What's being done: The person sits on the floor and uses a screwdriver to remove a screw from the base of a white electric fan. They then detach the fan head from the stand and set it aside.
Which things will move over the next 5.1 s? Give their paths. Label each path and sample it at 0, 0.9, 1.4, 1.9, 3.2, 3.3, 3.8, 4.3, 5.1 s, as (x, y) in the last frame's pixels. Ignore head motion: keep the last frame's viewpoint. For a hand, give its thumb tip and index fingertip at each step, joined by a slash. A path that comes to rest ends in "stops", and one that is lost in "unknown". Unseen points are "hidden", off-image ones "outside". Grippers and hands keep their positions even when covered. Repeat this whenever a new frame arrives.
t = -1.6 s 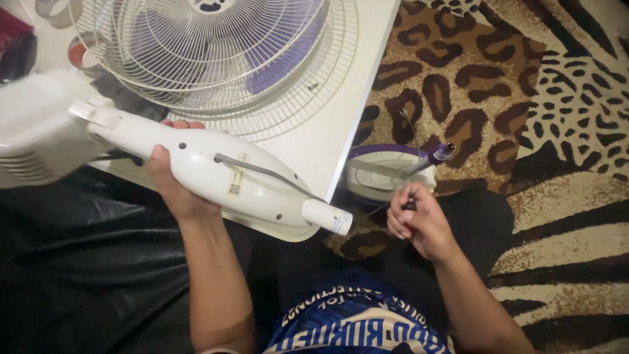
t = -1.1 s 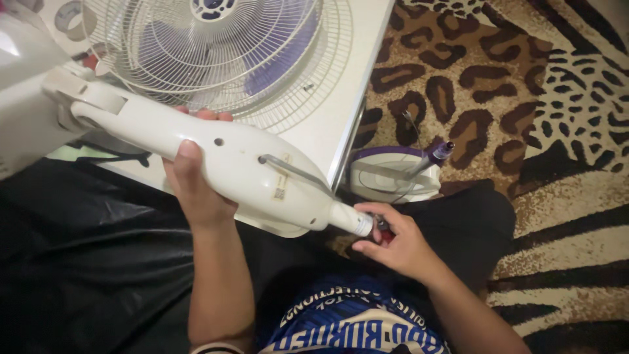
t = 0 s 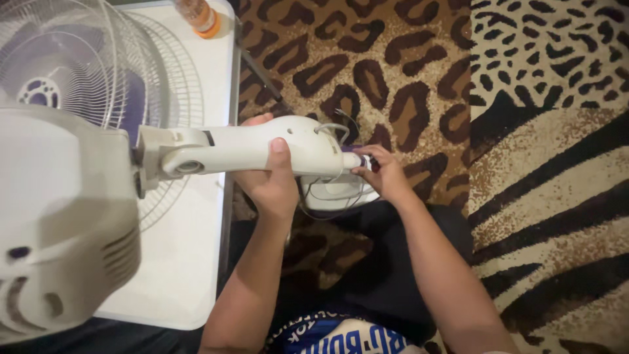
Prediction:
white fan head with motor housing and neck: (147, 172) (234, 128) (244, 118) (310, 85) (340, 141) stops
red and black screwdriver: (371, 163) (371, 165) (373, 165) (378, 165) (387, 168) (394, 169) (386, 236) (377, 260) (390, 258)
small metal screw: (172, 160) (172, 160) (172, 160) (172, 160) (172, 160) (186, 167) (261, 204) (350, 248) (361, 242)
left hand: (279, 140)/(261, 120) (323, 126)/(299, 108) (354, 109)/(323, 90) (379, 107)/(354, 95) (237, 164)/(220, 141) (200, 167)/(186, 148) (212, 178)/(209, 152) (340, 244)/(349, 230) (357, 238)/(363, 229)
right hand: (350, 171)/(355, 151) (355, 167)/(364, 154) (357, 167)/(365, 153) (365, 166)/(371, 153) (372, 167)/(380, 157) (382, 170)/(387, 163) (370, 226)/(375, 218) (360, 260)/(370, 237) (373, 257)/(370, 237)

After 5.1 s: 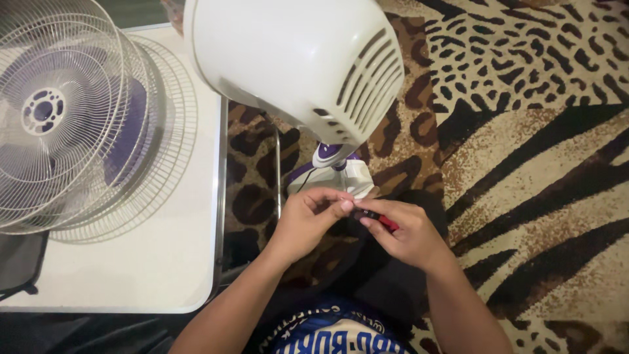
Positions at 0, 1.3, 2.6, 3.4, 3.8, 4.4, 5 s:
white fan head with motor housing and neck: (305, 74) (270, 49) (258, 72) (251, 92) (249, 100) (254, 114) (258, 117)
red and black screwdriver: (379, 219) hidden (355, 167) hidden hidden (368, 142) (372, 134)
left hand: (348, 205)/(353, 199) (370, 107)/(342, 93) (359, 151)/(355, 113) (372, 135)/(345, 126) (376, 138)/(360, 135) (367, 147)/(333, 118) (367, 150)/(335, 120)
right hand: (363, 221)/(359, 202) (370, 153)/(362, 144) (349, 170)/(346, 162) (354, 166)/(355, 161) (354, 163)/(354, 161) (360, 156)/(360, 152) (361, 135)/(365, 134)

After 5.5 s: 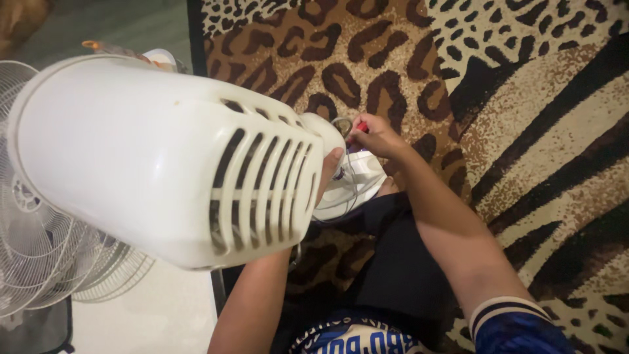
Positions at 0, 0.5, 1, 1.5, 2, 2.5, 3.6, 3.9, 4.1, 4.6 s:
white fan head with motor housing and neck: (192, 162) (191, 182) (197, 150) (195, 179) (207, 159) (186, 146) (182, 153) (179, 154) (172, 165) (166, 175)
red and black screwdriver: (360, 129) (353, 132) (347, 129) (346, 130) (372, 140) (370, 142) (360, 145) (362, 142) (357, 146) (368, 145)
left hand: (340, 152)/(314, 131) (335, 153)/(298, 128) (334, 157)/(303, 131) (335, 172)/(305, 125) (349, 153)/(319, 119) (343, 147)/(316, 112) (339, 152)/(307, 118) (338, 176)/(308, 144) (326, 178)/(315, 160) (324, 186)/(321, 170)
right hand: (351, 133)/(353, 132) (350, 134)/(346, 130) (336, 133)/(338, 127) (331, 134)/(339, 131) (358, 143)/(365, 137) (356, 146)/(362, 142) (370, 131)/(363, 142) (362, 145)/(361, 139) (359, 149)/(359, 146) (357, 147)/(363, 155)

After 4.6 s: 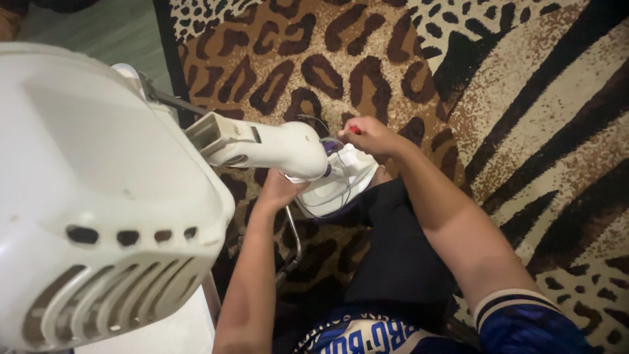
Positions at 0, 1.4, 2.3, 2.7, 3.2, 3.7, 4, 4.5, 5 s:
white fan head with motor housing and neck: (147, 187) (144, 188) (147, 191) (152, 184) (158, 184) (171, 197) (172, 201) (156, 201) (181, 244)
red and black screwdriver: (351, 132) (327, 143) hidden hidden hidden hidden hidden hidden hidden
left hand: (311, 179)/(306, 163) (318, 168)/(305, 155) (319, 166)/(304, 154) (318, 166)/(304, 154) (320, 165)/(295, 152) (323, 174)/(295, 158) (318, 176)/(299, 160) (310, 175)/(288, 160) (301, 180)/(290, 159)
right hand: (340, 136)/(348, 143) (333, 157)/(325, 161) (324, 166)/(323, 161) (320, 160)/(318, 153) (321, 161)/(318, 163) (317, 157)/(307, 154) (320, 156)/(311, 153) (323, 155)/(321, 156) (317, 137)/(315, 138)

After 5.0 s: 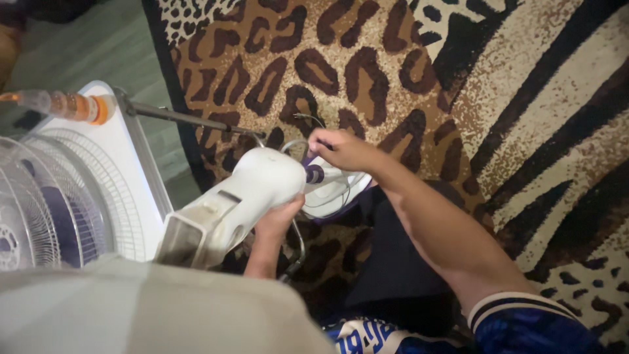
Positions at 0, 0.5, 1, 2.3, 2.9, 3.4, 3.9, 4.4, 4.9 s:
white fan head with motor housing and neck: (182, 270) (113, 251) (114, 241) (117, 228) (217, 268) (202, 266) (148, 243) (121, 241) (129, 244)
left hand: (300, 193)/(287, 172) (294, 196)/(274, 180) (298, 197)/(274, 179) (293, 196)/(277, 182) (318, 190)/(306, 174) (314, 196)/(302, 177) (311, 192)/(290, 179) (306, 193)/(286, 177) (312, 194)/(293, 178)
right hand: (311, 148)/(310, 149) (310, 146)/(309, 149) (309, 162)/(308, 167) (305, 158)/(306, 166) (309, 156)/(309, 162) (308, 156)/(308, 165) (309, 159)/(306, 167) (311, 168)/(308, 166) (310, 179)/(307, 175)

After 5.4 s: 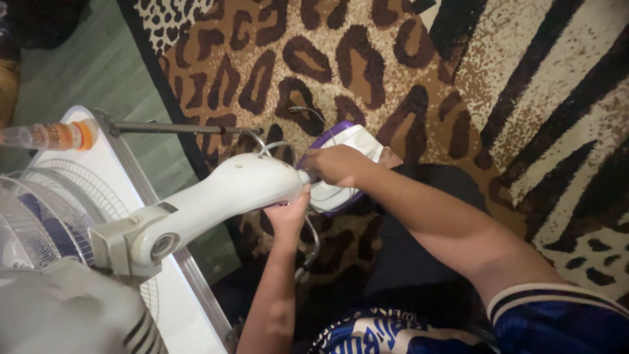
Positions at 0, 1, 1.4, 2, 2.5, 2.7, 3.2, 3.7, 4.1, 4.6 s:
white fan head with motor housing and neck: (133, 251) (137, 252) (142, 242) (146, 243) (146, 251) (150, 242) (147, 247) (111, 298) outside outside
left hand: (308, 187)/(285, 174) (311, 190)/(289, 175) (312, 187)/(286, 172) (311, 188)/(288, 173) (297, 190)/(226, 167) (294, 169)/(235, 149) (285, 178)/(224, 155) (255, 215)/(185, 185) (171, 313)/(101, 291) outside
right hand: (320, 173)/(305, 170) (307, 175)/(307, 169) (302, 166)/(308, 169) (302, 170)/(309, 174) (304, 166)/(303, 166) (304, 162)/(303, 163) (303, 161)/(298, 160) (287, 163)/(294, 171) (269, 227)/(276, 222) (210, 322)/(221, 320)

